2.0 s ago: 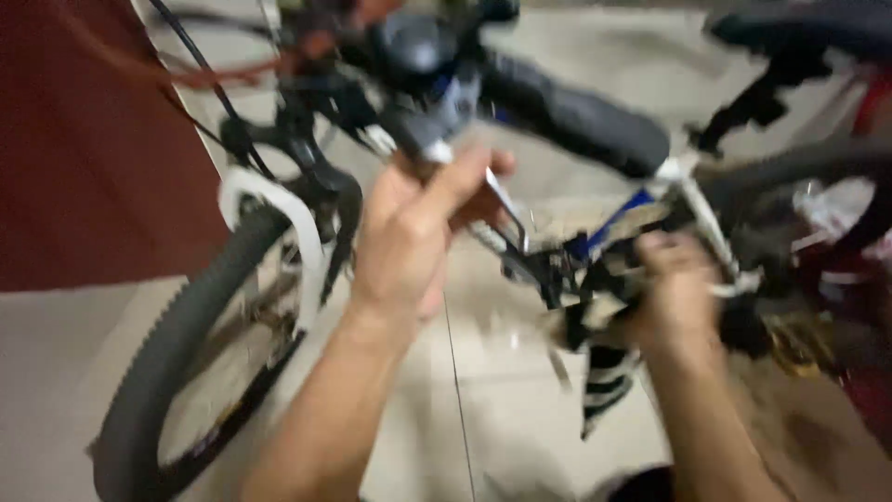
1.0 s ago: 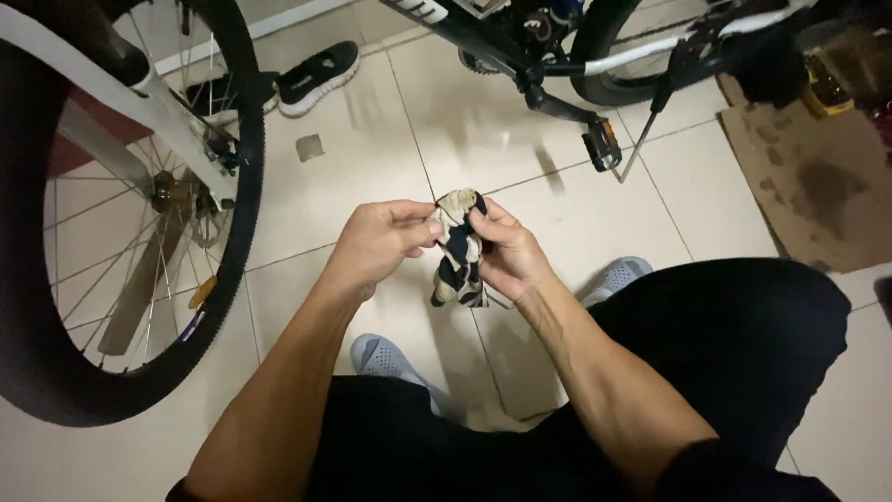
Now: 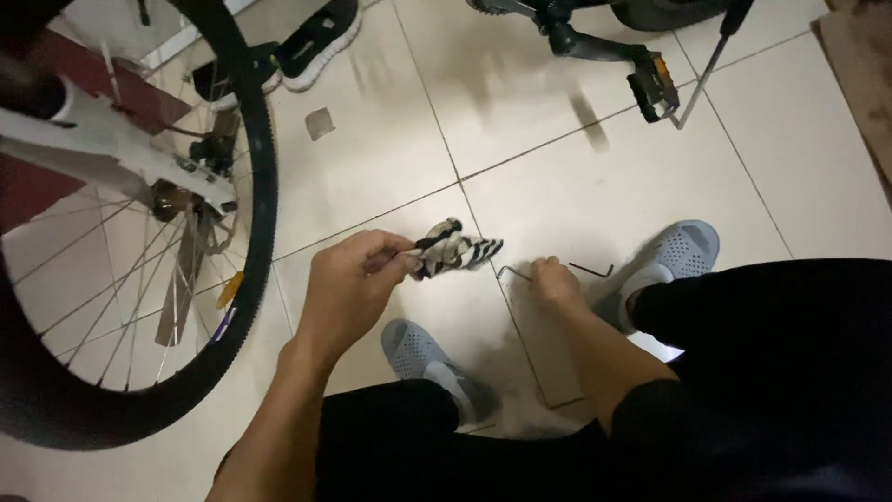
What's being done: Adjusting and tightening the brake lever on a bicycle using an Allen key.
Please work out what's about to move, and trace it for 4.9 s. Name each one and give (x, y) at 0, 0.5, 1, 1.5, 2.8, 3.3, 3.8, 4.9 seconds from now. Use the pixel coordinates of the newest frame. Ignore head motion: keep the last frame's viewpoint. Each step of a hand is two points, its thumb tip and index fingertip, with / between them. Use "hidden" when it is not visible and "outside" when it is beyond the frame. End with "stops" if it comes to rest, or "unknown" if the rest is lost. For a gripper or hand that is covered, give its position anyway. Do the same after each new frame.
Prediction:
black and cream striped sock: (452, 251) (443, 268) stops
silver Allen key: (517, 273) (529, 260) (482, 165) (422, 222) hidden hidden hidden hidden
left hand: (410, 258)/(413, 244) (409, 237)/(399, 224) (377, 186)/(367, 168) (373, 196)/(382, 143) unknown
right hand: (538, 279)/(540, 273) (532, 281)/(537, 293) (497, 192)/(488, 198) (466, 237)/(449, 232) unknown

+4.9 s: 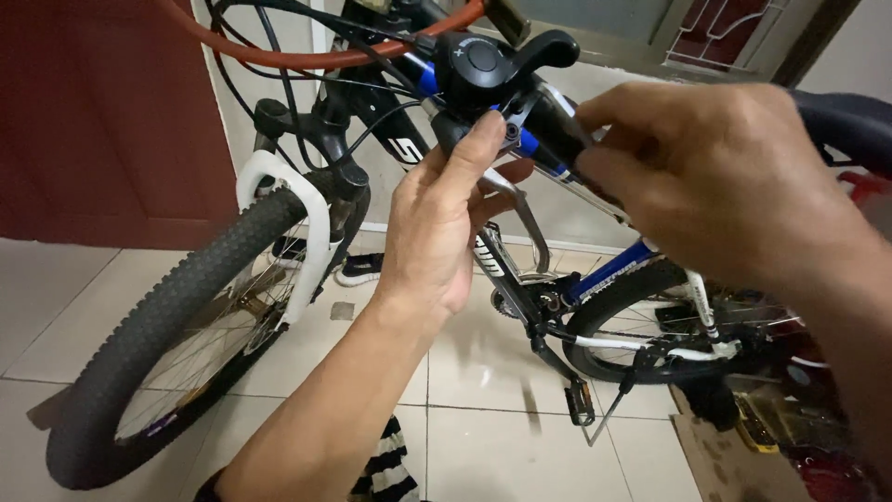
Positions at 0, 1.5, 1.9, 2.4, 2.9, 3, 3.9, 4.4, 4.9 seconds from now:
silver Allen key: (569, 114) (542, 94) (540, 93) (541, 86) (546, 90) (550, 92) (565, 108) (536, 160) (450, 138)
left hand: (493, 126)/(503, 138) (490, 129)/(504, 128) (483, 129)/(507, 120) (482, 129)/(504, 122) (512, 89)/(520, 101) (523, 79)/(523, 93) (530, 76)/(522, 95) (517, 84)/(522, 117) (426, 78)/(489, 102)
right hand: (593, 150)/(577, 139) (554, 94)/(562, 97) (559, 84)/(567, 88) (604, 47)/(570, 74) (597, 83)/(562, 75) (604, 68)/(567, 76) (576, 118)/(561, 75) (514, 228)/(513, 181) (471, 77)/(487, 116)

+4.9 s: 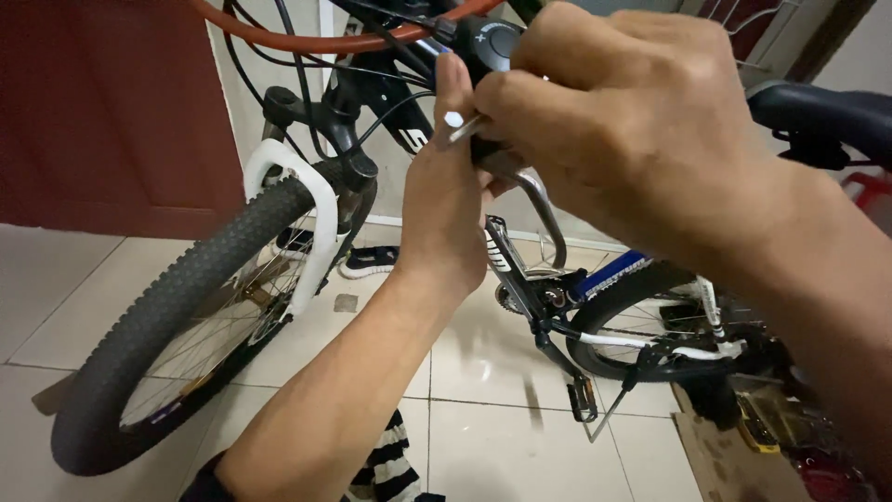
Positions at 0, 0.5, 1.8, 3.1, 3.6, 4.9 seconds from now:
silver Allen key: (470, 127) (488, 144) (588, 281) (618, 75) (601, 108) (597, 110)
silver bicycle brake lever: (521, 174) (504, 169) (521, 159) (516, 175) (520, 175) (523, 180)
left hand: (447, 63)/(508, 91) (445, 88)/(522, 117) (549, 186)/(560, 166) (527, 144)/(523, 133) (530, 144)/(522, 136) (550, 71)/(535, 104)
right hand: (495, 64)/(509, 105) (534, 68)/(517, 91) (605, 309)/(620, 216) (650, 84)/(644, 63) (693, 125)/(647, 102) (630, 166)/(615, 128)

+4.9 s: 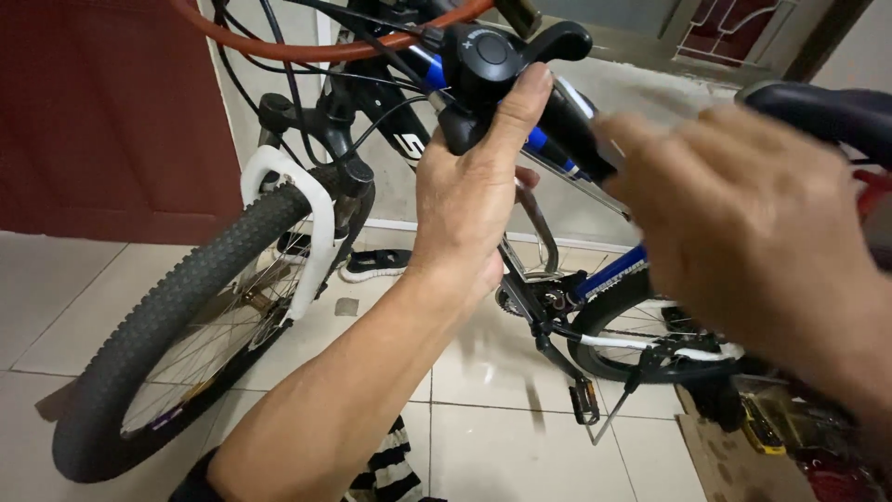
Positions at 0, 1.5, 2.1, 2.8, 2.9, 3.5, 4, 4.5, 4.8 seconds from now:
silver Allen key: (588, 114) (424, 103) (423, 127) (607, 142) (621, 141) (647, 87) (621, 86) (621, 72) (611, 58)
silver bicycle brake lever: (513, 187) hidden hidden (496, 180) (498, 177) stops
left hand: (535, 76)/(525, 108) (405, 221)/(432, 207) (456, 94)/(505, 118) (541, 124)/(538, 138) (565, 121)/(545, 131) (564, 148)/(547, 140) (549, 154)/(539, 143) stops
right hand: (623, 170)/(607, 132) (402, 108)/(421, 129) (400, 128)/(437, 149) (648, 164)/(620, 154) (668, 177)/(647, 148) (674, 119)/(667, 101) (648, 105)/(644, 88) (648, 78)/(645, 64) (643, 53)/(639, 47)

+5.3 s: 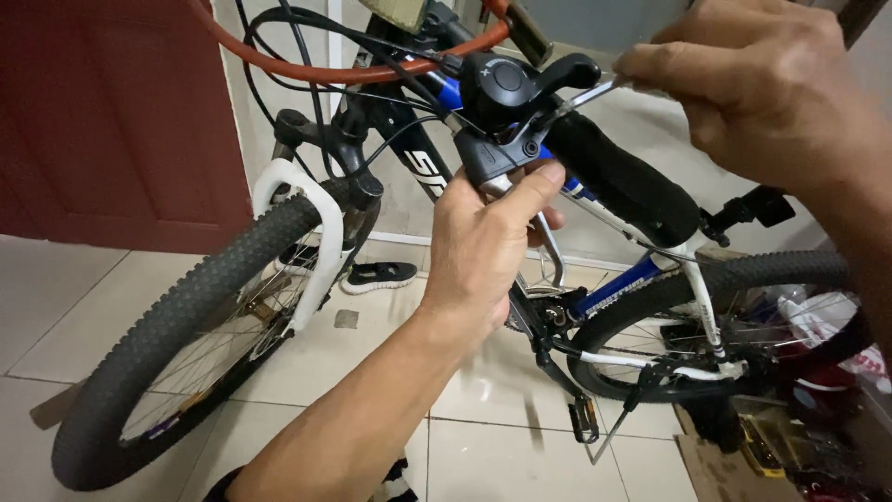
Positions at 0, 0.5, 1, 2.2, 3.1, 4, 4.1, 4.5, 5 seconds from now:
silver Allen key: (602, 89) (606, 129) (562, 172) (661, 86) (684, 121) (625, 92) (623, 87) (619, 72) (626, 83)
silver bicycle brake lever: (506, 188) (502, 188) (501, 190) (504, 192) (506, 192) (513, 197) (514, 197) (528, 208) (532, 209)
left hand: (556, 169)/(552, 169) (551, 163)/(548, 173) (549, 171)/(546, 169) (578, 221)/(597, 180) (570, 237)/(604, 138) (534, 115)/(527, 105) (540, 115)/(526, 107) (568, 108)/(535, 118) (567, 107)/(540, 115)
right hand: (687, 56)/(626, 66) (651, 166)/(630, 128) (565, 274)/(551, 210) (543, 186)/(569, 161) (767, 128)/(730, 120) (654, 88)/(642, 91) (652, 77)/(640, 82) (651, 49)/(638, 50) (660, 62)/(647, 68)

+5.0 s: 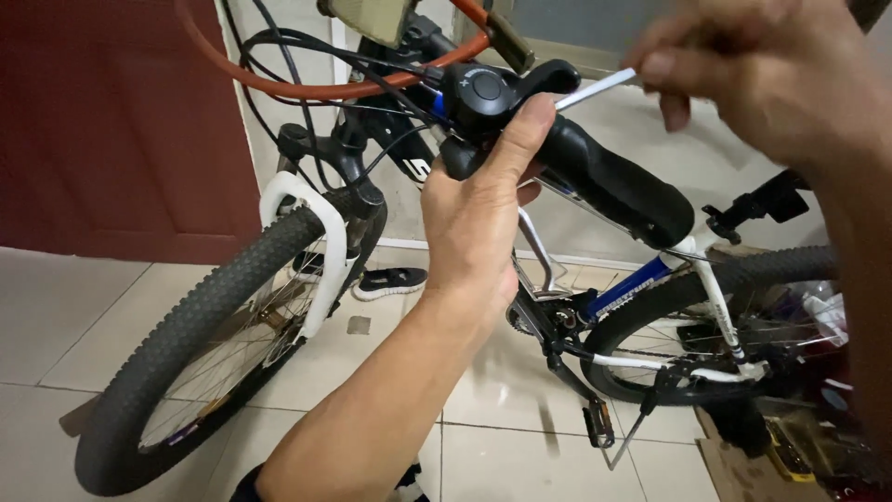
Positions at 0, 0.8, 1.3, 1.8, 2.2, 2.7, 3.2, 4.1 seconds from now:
silver Allen key: (610, 81) (603, 112) (593, 114) (595, 140) (626, 118) (573, 340) (555, 416) outside
left hand: (541, 108)/(523, 117) (550, 109)/(524, 108) (541, 110)/(516, 110) (530, 106)/(518, 110) (553, 233)/(597, 150) (561, 232)/(597, 150) (562, 227)/(562, 197) (435, 334)/(443, 341)
right hand: (643, 59)/(630, 65) (643, 117)/(619, 106) (640, 132)/(618, 114) (639, 176)/(620, 145) (664, 152)/(649, 123) outside/(856, 246) (558, 436)/(554, 427) outside

